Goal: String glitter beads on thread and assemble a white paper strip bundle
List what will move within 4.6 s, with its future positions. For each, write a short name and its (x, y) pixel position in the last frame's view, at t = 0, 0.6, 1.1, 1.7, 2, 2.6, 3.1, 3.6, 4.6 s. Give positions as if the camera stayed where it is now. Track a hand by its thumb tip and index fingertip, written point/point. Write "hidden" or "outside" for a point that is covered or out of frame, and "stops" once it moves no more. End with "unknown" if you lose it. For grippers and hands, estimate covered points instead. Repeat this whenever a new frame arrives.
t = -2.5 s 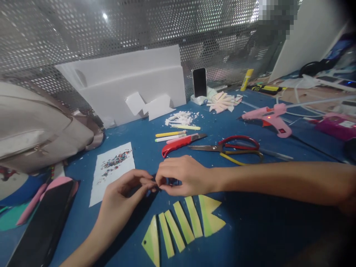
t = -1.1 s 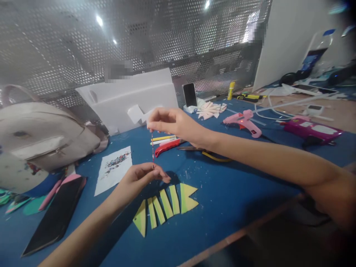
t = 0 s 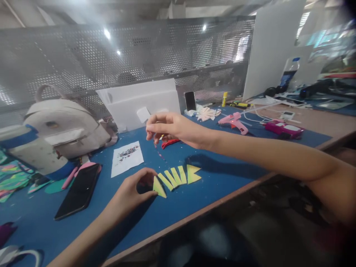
beaded thread: (160, 154) (152, 159) (145, 164) (144, 169) (144, 170) (142, 173) (141, 175) (141, 176) (145, 167)
left hand: (157, 192)/(158, 178) (155, 179)/(153, 174) (155, 181)/(154, 178) (155, 180)/(153, 178) (155, 179)/(154, 179) (154, 179)/(154, 178) (155, 178)/(154, 177) (155, 179)/(154, 177) (151, 194)/(155, 180)
right hand: (147, 129)/(151, 133) (139, 131)/(143, 136) (131, 142)/(136, 147) (130, 149)/(134, 155) (129, 152)/(134, 157) (127, 153)/(135, 159) (121, 156)/(131, 159) (123, 155)/(131, 160) (135, 144)/(140, 147)

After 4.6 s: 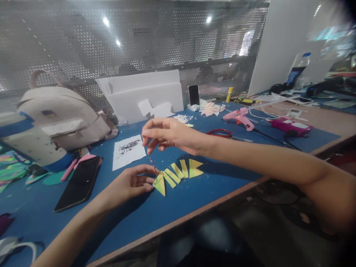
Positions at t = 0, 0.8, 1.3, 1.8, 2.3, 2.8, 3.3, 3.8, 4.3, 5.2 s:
beaded thread: (151, 159) (147, 170) (148, 168) (149, 168) (148, 171) (149, 174) (155, 161) (167, 157) (162, 134) (163, 130)
segmented yellow-green foam fish: (176, 174) (176, 174) (176, 173) (177, 174) (176, 174) (176, 174) (177, 173) (173, 173) (158, 151) (164, 135)
left hand: (155, 188)/(158, 174) (160, 188)/(159, 173) (160, 186)/(163, 179) (158, 179)/(159, 184) (158, 181)/(156, 183) (157, 188)/(161, 180) (155, 178)/(156, 168) (151, 159)/(152, 154) (146, 135)/(148, 131) (153, 122)/(147, 121)
right hand: (141, 134)/(146, 139) (136, 143)/(141, 149) (137, 141)/(143, 147) (139, 142)/(144, 147) (140, 142)/(145, 147) (140, 143)/(146, 149) (146, 138)/(151, 142) (162, 133)/(166, 138) (162, 130)/(164, 133) (165, 125)/(165, 127)

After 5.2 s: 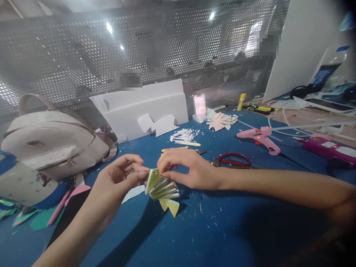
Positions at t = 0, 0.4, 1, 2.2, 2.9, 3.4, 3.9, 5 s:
beaded thread: (161, 182) (165, 191) (153, 172) (168, 206) (160, 189) (158, 178) (159, 187) (153, 183)
segmented yellow-green foam fish: (164, 191) (166, 194) (170, 192) (179, 257) (173, 231) (175, 203) (162, 216) (165, 208)
left hand: (148, 171)/(142, 164) (152, 170)/(145, 163) (142, 164)/(131, 156) (154, 168)/(132, 151) (143, 164)/(133, 156) (134, 164)/(125, 157) (146, 164)/(143, 158) (144, 157)/(138, 153)
right hand: (163, 176)/(164, 179) (165, 184)/(167, 187) (169, 179)/(170, 183) (188, 200)/(193, 200) (182, 206)/(183, 211) (183, 189)/(183, 194) (170, 159)/(171, 162) (165, 199)/(165, 201)

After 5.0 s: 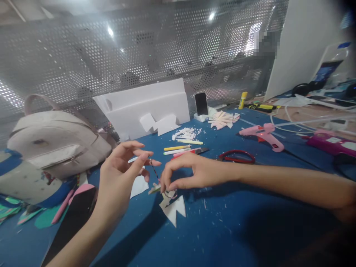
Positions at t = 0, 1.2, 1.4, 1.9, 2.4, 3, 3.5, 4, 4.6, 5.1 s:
beaded thread: (158, 178) (164, 174) (165, 175) (168, 178) (168, 179) (171, 178) (174, 178) stops
left hand: (149, 153)/(142, 149) (162, 167)/(156, 153) (163, 167)/(157, 154) (165, 170)/(157, 156) (165, 172)/(158, 157) (169, 173)/(162, 160) (174, 171)/(165, 160) (174, 172)/(164, 159) (174, 171)/(165, 159) (172, 170)/(166, 160)
right hand: (170, 194)/(170, 195) (169, 170)/(170, 170) (172, 172)/(173, 174) (175, 175)/(179, 177) (174, 176)/(178, 177) (169, 170)/(172, 172) (170, 169)/(168, 169) (172, 169)/(170, 171) (171, 169)/(172, 171) (173, 168)/(174, 173)

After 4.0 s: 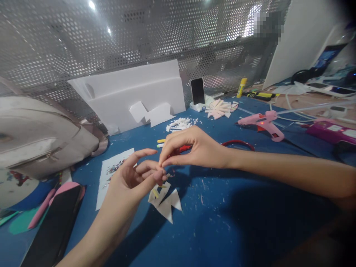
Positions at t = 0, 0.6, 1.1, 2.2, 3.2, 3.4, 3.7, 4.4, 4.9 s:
left hand: (167, 169)/(155, 152) (167, 167)/(157, 153) (164, 166)/(157, 154) (164, 170)/(164, 173) (161, 170)/(163, 187) (159, 169)/(161, 186) (158, 168)/(160, 177) (159, 174)/(163, 182) (161, 173)/(164, 182)
right hand: (164, 165)/(162, 167) (163, 164)/(165, 168) (165, 163)/(166, 169) (165, 161)/(168, 166) (164, 162)/(164, 164) (163, 156)/(165, 158) (167, 164)/(168, 167) (176, 166)/(173, 172) (176, 167)/(174, 173)

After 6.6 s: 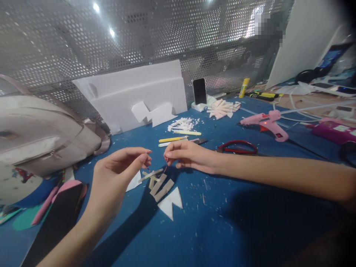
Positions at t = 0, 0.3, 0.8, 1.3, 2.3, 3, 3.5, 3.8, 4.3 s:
beaded thread: (163, 170) (165, 168) (169, 172) (171, 169) (172, 170) (172, 171) (173, 173) (173, 174) (172, 179)
segmented yellow-green foam fish: (163, 191) (165, 192) (167, 192) (167, 191) (167, 191) (167, 192) (167, 193) (168, 193) (171, 196)
left hand: (147, 155)/(148, 153) (159, 164)/(158, 162) (163, 166)/(157, 168) (164, 165)/(164, 171) (164, 164)/(166, 173) (165, 164)/(165, 174) (168, 166)/(168, 175) (166, 165)/(166, 175) (169, 171)/(168, 181)
right hand: (164, 157)/(167, 158) (165, 161)/(166, 160) (164, 162)/(164, 162) (167, 159)/(168, 159) (166, 160)/(168, 161) (167, 164)/(166, 165) (166, 167)/(167, 168) (166, 167)/(166, 168) (167, 172)/(167, 173)

